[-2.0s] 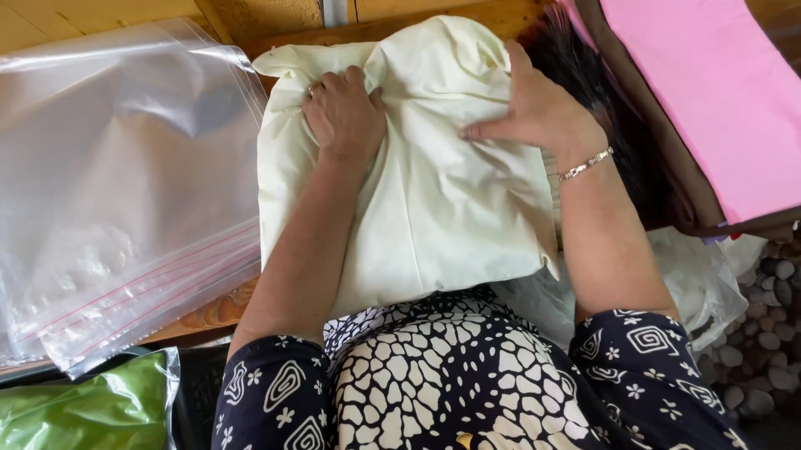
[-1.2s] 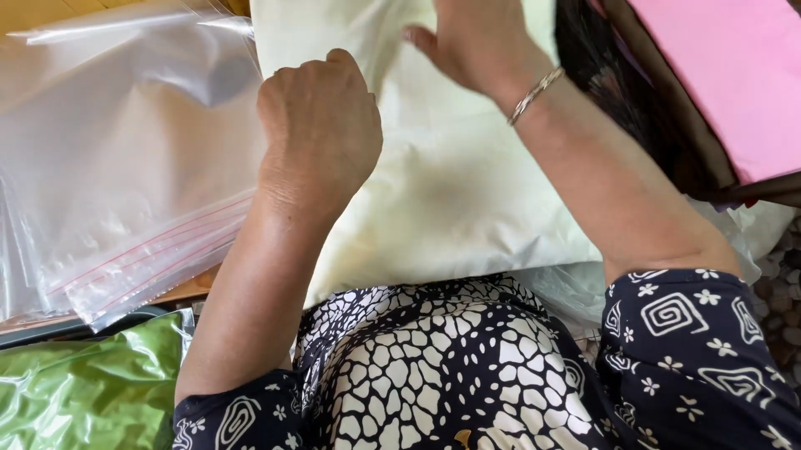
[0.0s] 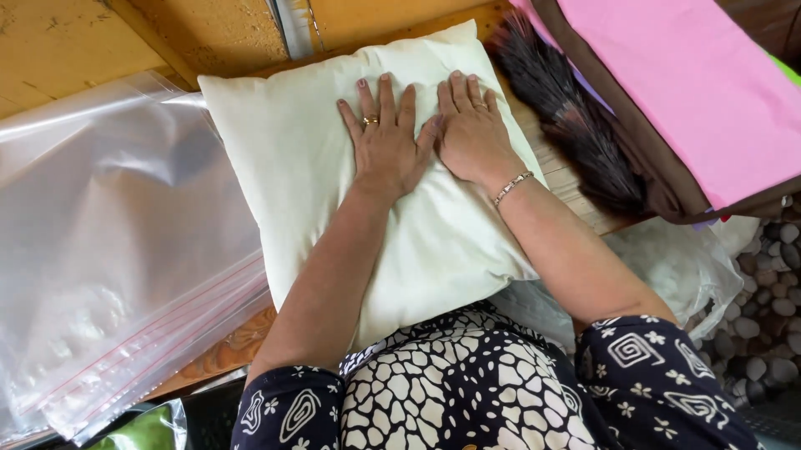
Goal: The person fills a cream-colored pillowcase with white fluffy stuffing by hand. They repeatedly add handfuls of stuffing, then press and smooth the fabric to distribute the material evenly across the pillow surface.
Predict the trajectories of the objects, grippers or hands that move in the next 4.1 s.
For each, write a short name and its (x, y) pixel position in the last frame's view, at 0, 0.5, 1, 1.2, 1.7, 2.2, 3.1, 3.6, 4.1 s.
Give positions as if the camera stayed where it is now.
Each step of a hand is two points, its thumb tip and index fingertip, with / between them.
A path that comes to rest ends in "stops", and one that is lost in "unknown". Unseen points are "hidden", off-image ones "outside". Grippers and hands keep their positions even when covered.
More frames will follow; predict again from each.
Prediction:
cream-colored pillow: (382, 181) (372, 175) (363, 185) (360, 190) (369, 186) (372, 194) (361, 193) (359, 187) (354, 183)
left hand: (436, 117)/(409, 85) (421, 133)/(399, 92) (408, 132)/(402, 105) (420, 142)/(409, 103) (426, 141)/(398, 103) (436, 139)/(421, 123) (430, 159)/(403, 103) (406, 139)/(396, 122) (408, 136)/(394, 97)
right hand: (435, 118)/(443, 82) (436, 75)/(451, 79) (407, 97)/(422, 102) (401, 119)/(415, 121) (381, 53)/(405, 59) (409, 91)/(410, 99) (420, 166)/(425, 169) (447, 148)/(440, 137) (425, 189)/(437, 182)

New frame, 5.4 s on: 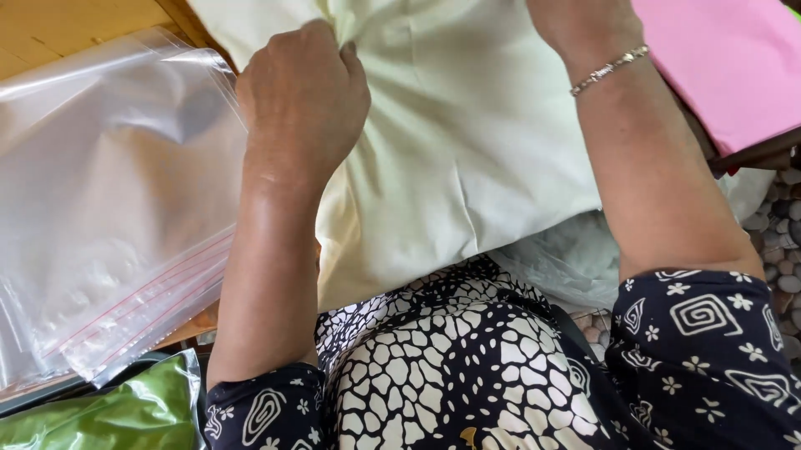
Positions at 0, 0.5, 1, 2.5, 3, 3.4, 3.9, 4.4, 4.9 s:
cream-colored pillow: (432, 112) (392, 137) (400, 152) (399, 159) (400, 152) (405, 160) (404, 162) (397, 145) (402, 145)
left hand: (343, 47)/(326, 71) (401, 103)/(366, 63) (386, 51)/(368, 19) (389, 89)/(393, 60) (392, 70)/(349, 38) (384, 87)/(381, 80) (401, 85)/(370, 39) (382, 63)/(369, 66) (409, 74)/(393, 55)

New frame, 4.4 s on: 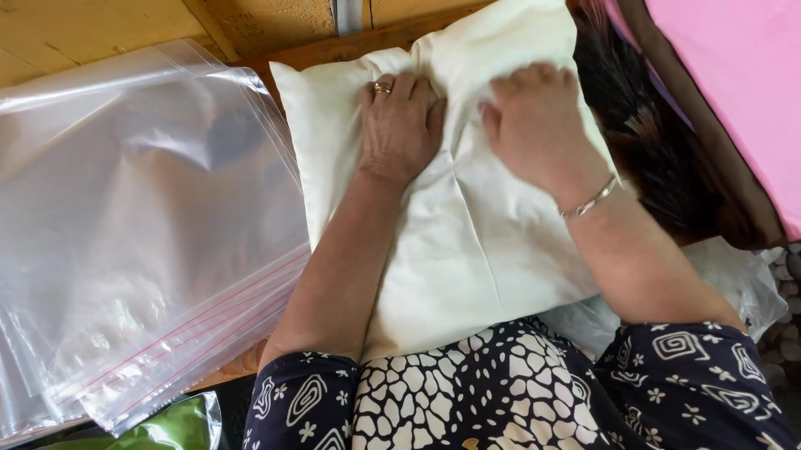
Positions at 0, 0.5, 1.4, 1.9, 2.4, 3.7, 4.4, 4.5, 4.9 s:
left hand: (440, 101)/(423, 101) (464, 114)/(446, 89) (465, 120)/(455, 75) (457, 119)/(452, 101) (440, 112)/(432, 83) (449, 138)/(436, 83) (413, 101)/(376, 45) (420, 95)/(406, 85) (440, 141)/(428, 120)
right hand: (484, 108)/(500, 94) (483, 106)/(492, 79) (444, 101)/(451, 103) (448, 95)/(443, 83) (444, 111)/(440, 102) (433, 115)/(448, 65) (486, 62)/(510, 40) (489, 73)/(511, 43) (483, 70)/(500, 45)

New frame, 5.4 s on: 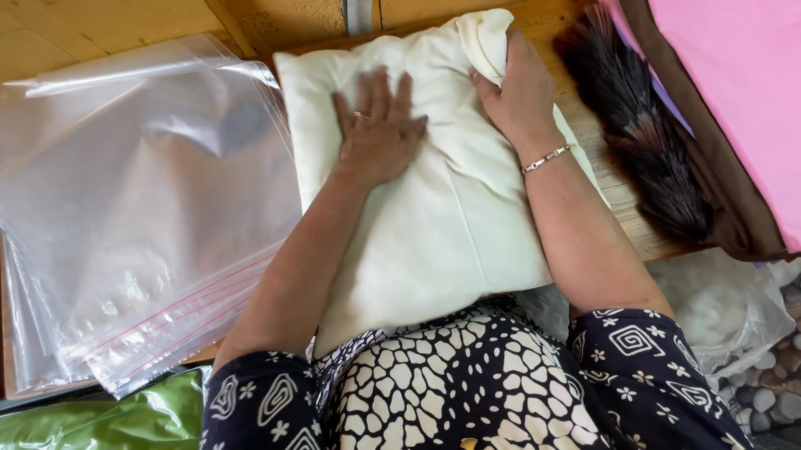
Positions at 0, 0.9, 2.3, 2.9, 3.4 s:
cream-colored pillow: (432, 175) (438, 114) (439, 132) (441, 156) (478, 168)
left hand: (424, 118)/(405, 74) (433, 83)/(411, 26) (459, 223)/(426, 172) (417, 236)/(399, 183) (476, 241)/(477, 254)
right hand: (476, 71)/(501, 50) (472, 71)/(543, 1) (460, 234)/(453, 191) (548, 198)/(594, 145) (582, 141)/(596, 122)

